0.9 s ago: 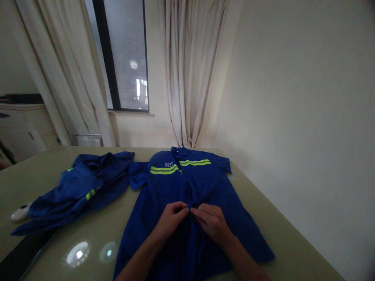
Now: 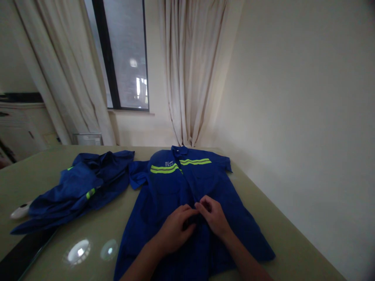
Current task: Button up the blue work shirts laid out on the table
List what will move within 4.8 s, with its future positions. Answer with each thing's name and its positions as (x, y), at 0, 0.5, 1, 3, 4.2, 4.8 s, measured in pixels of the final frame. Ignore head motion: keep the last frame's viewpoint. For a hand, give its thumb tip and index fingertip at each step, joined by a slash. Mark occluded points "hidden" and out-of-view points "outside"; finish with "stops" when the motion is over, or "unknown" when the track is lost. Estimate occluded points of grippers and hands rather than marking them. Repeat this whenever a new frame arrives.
blue work shirt with neon yellow stripes: (191, 197) (190, 197) (190, 196) (188, 202) (193, 213) (189, 205)
left hand: (194, 224)/(201, 213) (182, 212)/(183, 205) (186, 212)/(188, 210) unknown
right hand: (196, 203)/(200, 209) (195, 207)/(196, 204) (202, 207)/(202, 209) (236, 258)/(231, 259) (244, 264)/(239, 262) (196, 205)/(193, 201)

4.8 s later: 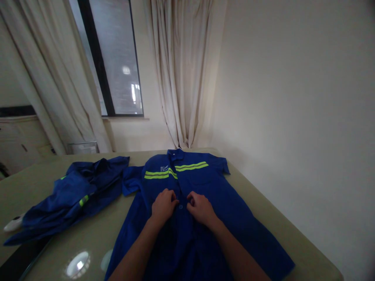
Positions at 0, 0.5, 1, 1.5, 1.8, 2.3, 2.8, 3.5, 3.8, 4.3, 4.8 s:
left hand: (176, 201)/(175, 200) (175, 188)/(175, 190) (183, 210)/(182, 211) (181, 207)/(184, 207) (183, 206)/(187, 207) (184, 206)/(188, 208) (182, 206)/(185, 206) (184, 202)/(186, 203) (186, 201)/(184, 204) (184, 203)/(183, 200) (183, 204)/(188, 201)
right hand: (189, 205)/(187, 201) (190, 196)/(189, 197) (191, 201)/(190, 202) (189, 200)/(190, 202) (189, 205)/(188, 204) (191, 204)/(187, 204) (189, 206)/(186, 207) (189, 206)/(187, 206) (189, 205)/(187, 206) (188, 204)/(186, 207) (188, 200)/(187, 201)

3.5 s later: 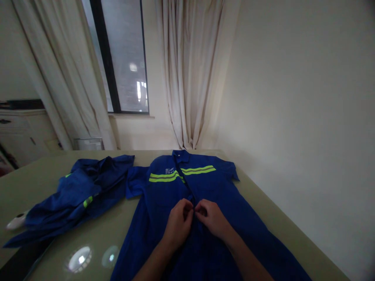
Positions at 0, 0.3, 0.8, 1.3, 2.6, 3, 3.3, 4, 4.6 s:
left hand: (193, 209)/(194, 210) (194, 208)/(192, 210) (192, 210)/(191, 206) (191, 211)/(196, 208) (185, 205)/(187, 198) (185, 202)/(186, 195) (183, 197)/(185, 195) (183, 194)/(188, 192) (185, 194)/(188, 193)
right hand: (198, 214)/(195, 213) (198, 212)/(195, 213) (196, 211)/(194, 214) (197, 207)/(195, 208) (207, 212)/(200, 207) (191, 202)/(196, 202) (195, 196)/(195, 198) (195, 191)/(191, 187) (194, 195)/(188, 191)

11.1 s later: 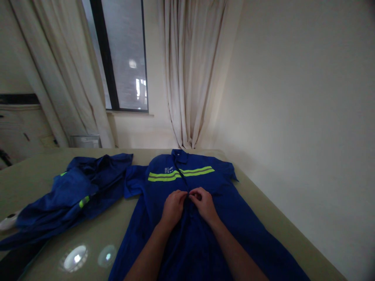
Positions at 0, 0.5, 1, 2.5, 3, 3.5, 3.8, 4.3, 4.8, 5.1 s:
blue work shirt with neon yellow stripes: (189, 212) (189, 212) (190, 211) (182, 222) (182, 226) (188, 232) stops
left hand: (184, 195)/(189, 195) (186, 194)/(187, 196) (187, 198)/(190, 194) (150, 197)/(143, 188) (137, 194)/(137, 196) (149, 203)/(154, 196) (174, 206)/(178, 199) (177, 208)/(176, 207) (176, 205)/(177, 205) (178, 198)/(180, 198)
right hand: (191, 196)/(189, 195) (190, 196)/(188, 196) (190, 193)/(190, 195) (246, 220)/(252, 215) (272, 276)/(267, 275) unknown

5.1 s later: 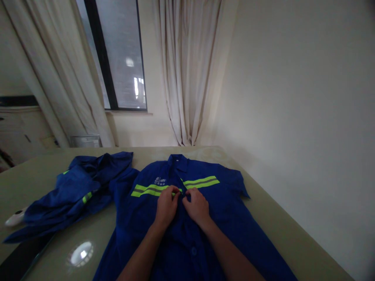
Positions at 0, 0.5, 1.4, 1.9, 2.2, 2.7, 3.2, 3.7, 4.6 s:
left hand: (177, 193)/(179, 193) (178, 196)/(181, 195) (177, 196)/(180, 196) (175, 197)/(180, 197) (178, 194)/(180, 194) (179, 194)/(183, 192) (180, 197)/(184, 193) (179, 194)/(180, 197) (175, 184)/(176, 186)
right hand: (186, 197)/(185, 195) (187, 194)/(184, 191) (183, 194)/(178, 194) (181, 196)/(180, 197) (183, 195)/(180, 196) (184, 194)/(183, 195) (184, 192)/(184, 195) (185, 192)/(183, 193) (189, 189)/(188, 186)

